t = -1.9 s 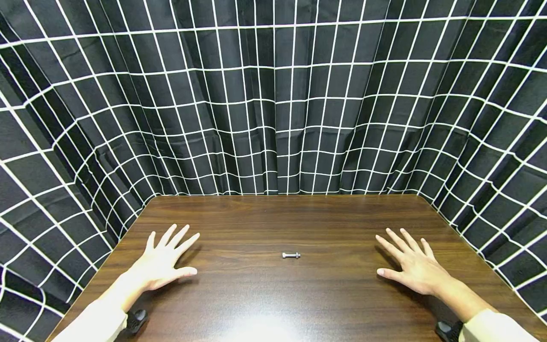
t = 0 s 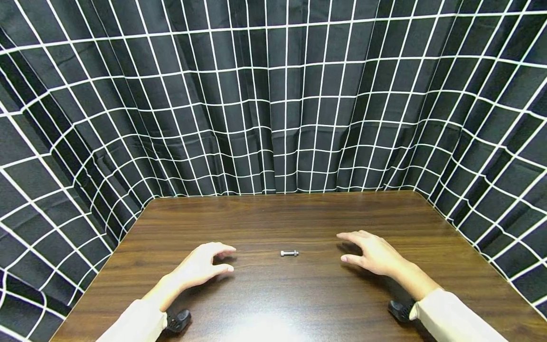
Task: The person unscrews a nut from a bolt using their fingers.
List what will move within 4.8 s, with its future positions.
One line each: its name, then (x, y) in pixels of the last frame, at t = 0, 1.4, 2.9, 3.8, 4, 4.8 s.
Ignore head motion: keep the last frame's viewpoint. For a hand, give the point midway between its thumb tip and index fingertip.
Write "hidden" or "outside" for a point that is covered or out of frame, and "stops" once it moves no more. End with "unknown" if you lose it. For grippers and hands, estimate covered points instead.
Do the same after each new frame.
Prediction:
silver metal bolt: (289, 253) (289, 253) (289, 252) (287, 230) (286, 228) (285, 224)
small silver nut: (296, 253) (296, 253) (295, 251) (293, 230) (293, 227) (292, 223)
left hand: (239, 259) (267, 252) (289, 255) (288, 231) (288, 229) (285, 225)
right hand: (345, 246) (312, 247) (299, 252) (298, 232) (299, 229) (298, 222)

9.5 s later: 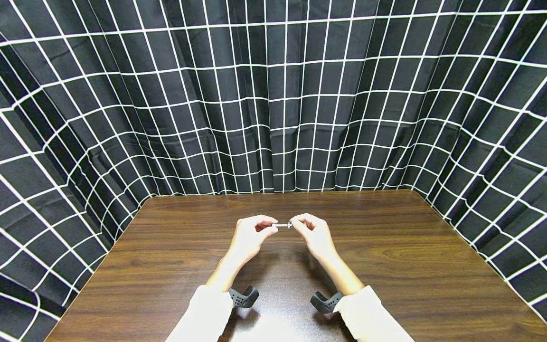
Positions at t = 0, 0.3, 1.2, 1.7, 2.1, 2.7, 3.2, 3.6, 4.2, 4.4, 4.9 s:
right hand: (297, 223) (298, 226) (297, 228) (296, 228) (295, 228) (294, 227) (294, 227) (293, 226) (291, 228) stops

